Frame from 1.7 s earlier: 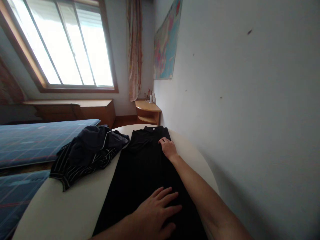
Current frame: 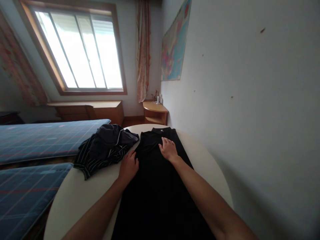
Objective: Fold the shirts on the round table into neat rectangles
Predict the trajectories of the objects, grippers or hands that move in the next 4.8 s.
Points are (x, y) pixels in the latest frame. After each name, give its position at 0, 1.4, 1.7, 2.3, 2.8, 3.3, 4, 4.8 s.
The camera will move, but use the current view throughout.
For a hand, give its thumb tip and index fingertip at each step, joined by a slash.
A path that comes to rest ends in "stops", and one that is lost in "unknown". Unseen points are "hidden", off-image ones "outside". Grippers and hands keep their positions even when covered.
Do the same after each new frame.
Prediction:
black polo shirt: (158, 173) (169, 171) (170, 170) (171, 173) (167, 166) stops
left hand: (136, 158)/(137, 153) (165, 171)/(167, 165) (167, 176)/(166, 163) (167, 176)/(164, 162) (156, 172)/(156, 160) (148, 194)/(152, 171) (161, 205)/(174, 203) (164, 212)/(172, 213)
right hand: (160, 144)/(162, 138) (162, 146)/(161, 141) (165, 145)/(163, 142) (161, 152)/(161, 146) (160, 144)/(161, 140) (165, 156)/(160, 149) (167, 160)/(163, 160) (164, 160)/(161, 159)

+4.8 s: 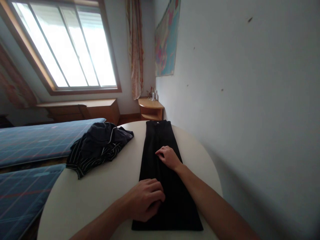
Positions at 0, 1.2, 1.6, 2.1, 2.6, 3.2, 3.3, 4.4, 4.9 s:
left hand: (156, 203)/(163, 203) (162, 229)/(169, 207) outside/(177, 198) (162, 223)/(172, 186) (157, 210)/(166, 187) (155, 203)/(160, 200) (155, 200)/(160, 200) (154, 207)/(160, 208) (161, 233)/(170, 192)
right hand: (158, 155)/(155, 154) (162, 157)/(157, 152) (160, 155)/(159, 147) (154, 150)/(156, 143) (156, 156)/(158, 147) (172, 214)/(165, 190) (173, 209)/(166, 193) (172, 205)/(175, 205) (170, 192)/(164, 184)

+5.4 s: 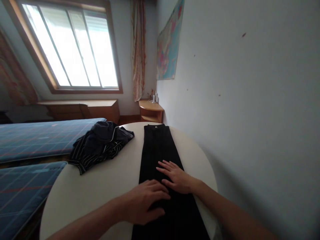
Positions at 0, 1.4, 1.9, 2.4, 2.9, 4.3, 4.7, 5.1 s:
black polo shirt: (161, 170) (159, 156) (161, 158) (160, 158) (161, 161) (155, 157) stops
left hand: (161, 215)/(173, 197) (154, 176)/(156, 160) (155, 174)/(156, 159) (154, 173)/(156, 159) (154, 173)/(156, 159) (152, 177)/(154, 163) (154, 203)/(156, 173) (158, 221)/(157, 197)
right hand: (163, 182)/(156, 170) (141, 133)/(144, 129) (158, 129)/(163, 126) (161, 130)/(164, 129) (155, 146)/(162, 140) (153, 168)/(154, 154) (160, 188)/(155, 164) (161, 196)/(153, 167)

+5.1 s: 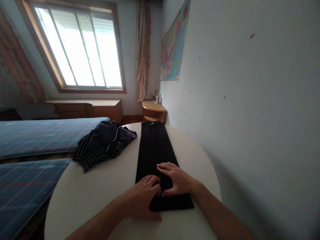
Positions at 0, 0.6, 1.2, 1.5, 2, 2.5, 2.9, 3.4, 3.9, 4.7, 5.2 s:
black polo shirt: (157, 157) (157, 156) (157, 156) (157, 154) (157, 155) (155, 155) (155, 154) (155, 160) (155, 163) (154, 174) (154, 172)
left hand: (159, 223)/(159, 198) (162, 207)/(165, 203) (160, 191)/(162, 188) (143, 199)/(151, 187) (137, 191)/(144, 192) (142, 158)/(145, 156) (141, 160)/(144, 154) (139, 170)/(144, 161) (139, 161)/(141, 160) (143, 172)/(140, 170) (143, 161)/(144, 161)
right hand: (163, 197)/(156, 168) (166, 197)/(159, 174) (166, 195)/(168, 190) (165, 188)/(166, 184) (170, 196)/(167, 192) (168, 159)/(163, 158) (165, 161)/(163, 154) (167, 169)/(162, 160) (166, 163)/(162, 160) (163, 174)/(160, 169) (163, 161)/(159, 157)

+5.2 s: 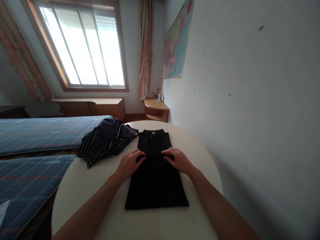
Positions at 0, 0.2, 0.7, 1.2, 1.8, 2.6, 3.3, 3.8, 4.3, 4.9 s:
black polo shirt: (155, 169) (155, 167) (157, 183) (156, 178) (156, 190) (156, 193) (156, 184) (157, 178) (156, 180) (162, 169)
left hand: (145, 158)/(146, 158) (145, 157)/(147, 156) (144, 172)/(146, 169) (143, 161)/(144, 156) (144, 176)/(143, 173) (142, 171)/(144, 168) (144, 145)/(144, 144) (143, 143)/(142, 142) (145, 148)/(145, 143) (160, 173)/(164, 159)
right hand: (165, 159)/(161, 154) (164, 157)/(162, 154) (165, 172)/(164, 169) (166, 159)/(164, 156) (168, 172)/(168, 171) (168, 168)/(165, 166) (167, 144)/(165, 142) (166, 142)/(165, 140) (163, 148)/(163, 144) (185, 148)/(187, 149)

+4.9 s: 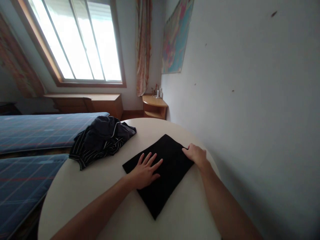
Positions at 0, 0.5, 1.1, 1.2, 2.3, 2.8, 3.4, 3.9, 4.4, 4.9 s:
black polo shirt: (160, 170) (157, 161) (157, 160) (158, 161) (159, 163) (159, 163) (161, 163) stops
left hand: (158, 175)/(163, 160) (159, 170)/(158, 156) (159, 170)/(158, 155) (156, 174)/(163, 163) (170, 208)/(176, 179) (163, 187)/(168, 169) (145, 161)/(147, 152) (166, 161)/(161, 146) (175, 184)/(171, 157) (144, 158)/(144, 152)
right hand: (184, 148)/(187, 148) (156, 154)/(155, 147) (164, 146)/(168, 141) (169, 145)/(172, 141) (179, 145)/(183, 146) (179, 144)/(177, 140) (180, 142)/(177, 140) (179, 142)/(176, 139) (180, 143)/(177, 140) (180, 139)/(177, 137)

